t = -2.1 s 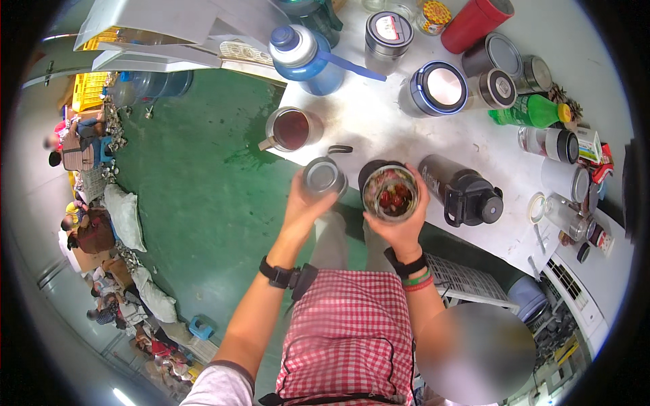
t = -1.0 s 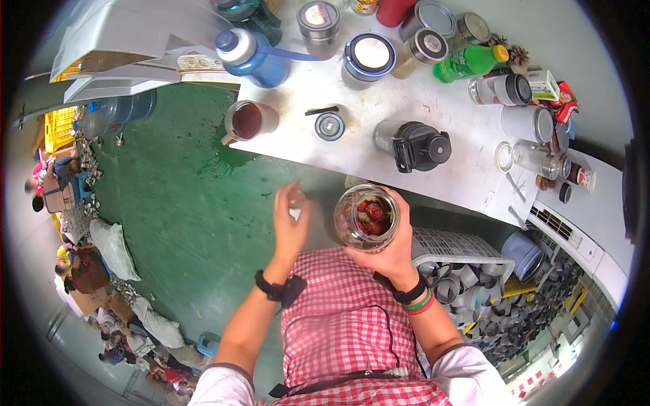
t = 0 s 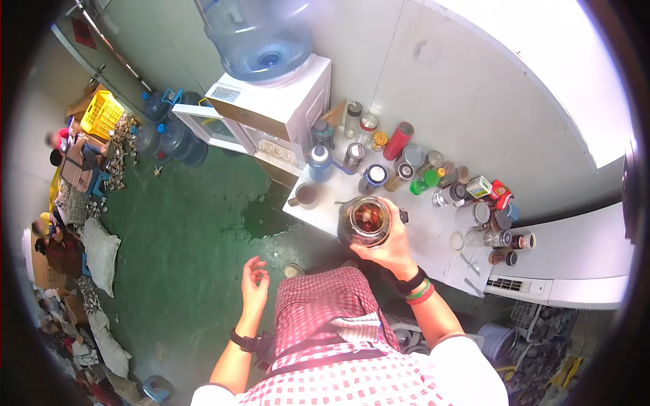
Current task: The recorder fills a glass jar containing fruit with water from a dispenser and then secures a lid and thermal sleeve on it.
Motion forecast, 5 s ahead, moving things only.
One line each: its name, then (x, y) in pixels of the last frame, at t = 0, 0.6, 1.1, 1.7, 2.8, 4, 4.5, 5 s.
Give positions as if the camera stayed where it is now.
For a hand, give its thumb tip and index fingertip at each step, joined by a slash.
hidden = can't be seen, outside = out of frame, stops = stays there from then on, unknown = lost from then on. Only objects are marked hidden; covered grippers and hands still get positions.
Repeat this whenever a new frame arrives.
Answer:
glass jar of fruit in dark sleeve: (363, 223) (371, 224) (439, 227) hidden hidden hidden hidden hidden
left hand: (266, 277)/(258, 257) (277, 267)/(271, 245) (277, 269)/(271, 246) (272, 270)/(264, 249) (268, 262)/(259, 242) unknown
right hand: (353, 250)/(377, 200) (360, 251)/(386, 193) (405, 267)/(493, 190) unknown

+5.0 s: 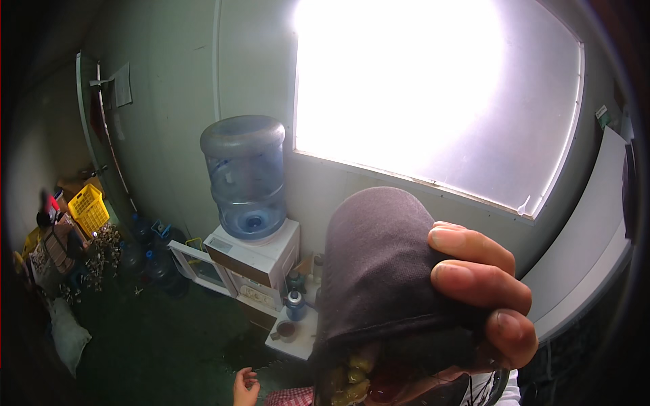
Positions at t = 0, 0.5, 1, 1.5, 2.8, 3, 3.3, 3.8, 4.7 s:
glass jar of fruit in dark sleeve: (388, 301) (379, 296) (377, 299) (373, 300) (371, 310) (369, 317) (369, 325) (364, 331) (327, 349)
left hand: (257, 380)/(249, 366) (257, 381)/(250, 367) (256, 379)/(249, 366) (257, 379)/(250, 365) (258, 381)/(248, 367) (258, 381)/(247, 367) (257, 381)/(246, 367) (256, 380)/(243, 367) (253, 396)/(245, 381)
right hand: (398, 364)/(518, 315) (384, 367)/(508, 314) (377, 365)/(505, 320) (397, 367)/(513, 318) (394, 370)/(517, 336) (382, 373)/(511, 342) (380, 378)/(514, 351) (384, 382)/(518, 360) (331, 398)/(348, 348)

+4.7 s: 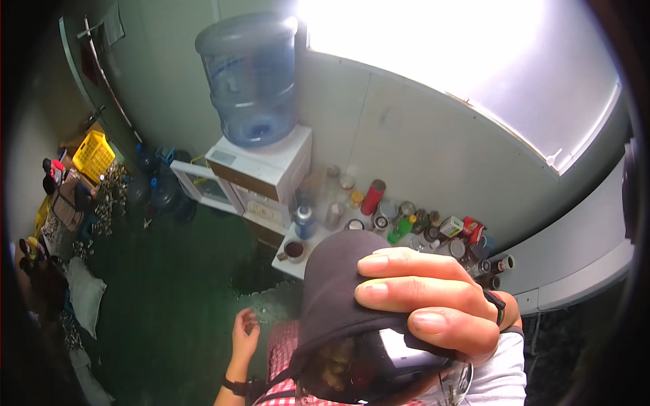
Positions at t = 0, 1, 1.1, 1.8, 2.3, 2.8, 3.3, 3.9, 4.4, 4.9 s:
glass jar of fruit in dark sleeve: (361, 315) (363, 273) (363, 270) (390, 273) (387, 269) (390, 286) (393, 277) stops
steel strainer lid with loop strap: hidden (333, 261) (333, 261) (333, 261) (333, 261) (333, 261) (334, 258) (357, 281) (414, 303) (421, 290)
small clear cap: hidden (333, 260) (333, 260) (333, 260) (333, 260) (333, 260) (335, 257) (358, 280) (414, 303) (430, 291)
right hand: (359, 391)/(403, 322) (378, 369)/(377, 316) (380, 369)/(378, 315) (376, 324)/(392, 253) (379, 296)/(392, 259) (378, 304)/(402, 290) (384, 294)/(410, 284) (391, 314)/(404, 310) (430, 307)/(422, 302) (427, 296)/(439, 288)

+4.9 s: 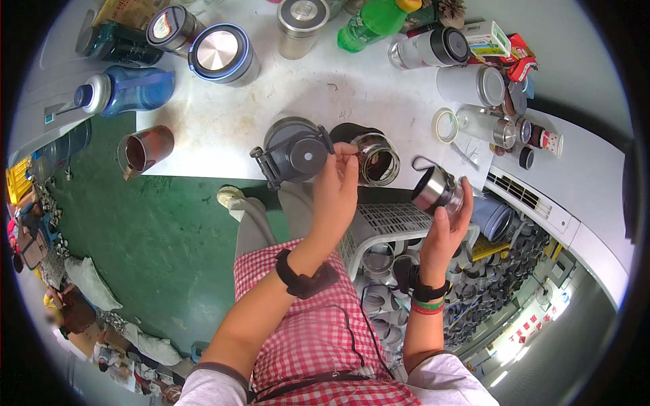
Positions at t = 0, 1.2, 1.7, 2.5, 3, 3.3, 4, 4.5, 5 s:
glass jar of fruit in dark sleeve: (362, 152) (373, 157) (375, 159) (382, 162) (384, 163) (386, 162) (384, 163) (373, 164) (370, 165)
steel strainer lid with loop strap: (431, 189) (394, 167) (420, 170) (402, 167) (404, 167) (407, 165) (399, 168) stops
small clear cap: (450, 200) (409, 177) (440, 177) (422, 170) (411, 172) (419, 168) (414, 172) stops
left hand: (353, 157)/(354, 149) (375, 186)/(356, 139) (375, 184)/(356, 147) (391, 177)/(375, 132) (388, 170)/(377, 146) (391, 169)/(380, 142) (395, 180)/(383, 132) (393, 178)/(386, 135) (404, 168)/(398, 142)
right hand: (441, 207)/(463, 180) (404, 190)/(414, 149) (417, 192)/(444, 150) (396, 183)/(431, 150) (397, 196)/(419, 138) (407, 190)/(422, 141) (391, 181)/(418, 138) (382, 191)/(411, 140) (399, 187)/(408, 144)

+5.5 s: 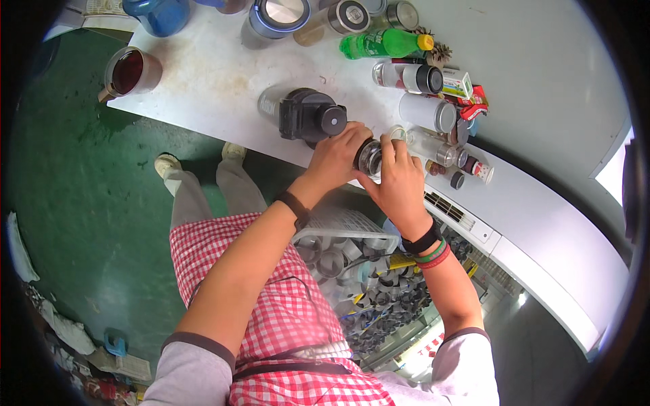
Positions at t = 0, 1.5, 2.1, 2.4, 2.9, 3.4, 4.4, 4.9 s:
glass jar of fruit in dark sleeve: (340, 149) (347, 142) (333, 138) (330, 141) (341, 195) (128, 198) (94, 9) (100, 5)
steel strainer lid with loop strap: (366, 155) (354, 154) (343, 155) (344, 156) (401, 202) (167, 199) outside outside
small clear cap: (377, 159) (364, 132) (383, 135) (383, 135) (383, 135) (383, 135) hidden hidden
left hand: (369, 164)/(370, 134) (348, 184)/(359, 123) (287, 192)/(283, 158) (241, 218)/(237, 189) (186, 218)/(181, 192) (89, 216)/(83, 195) unknown
right hand: (363, 175)/(385, 136) (350, 137)/(374, 133) (307, 172)/(363, 152) (307, 153)/(347, 146) (356, 211)/(380, 193) (126, 229)/(157, 165) (77, 19)/outside (86, 1)/outside

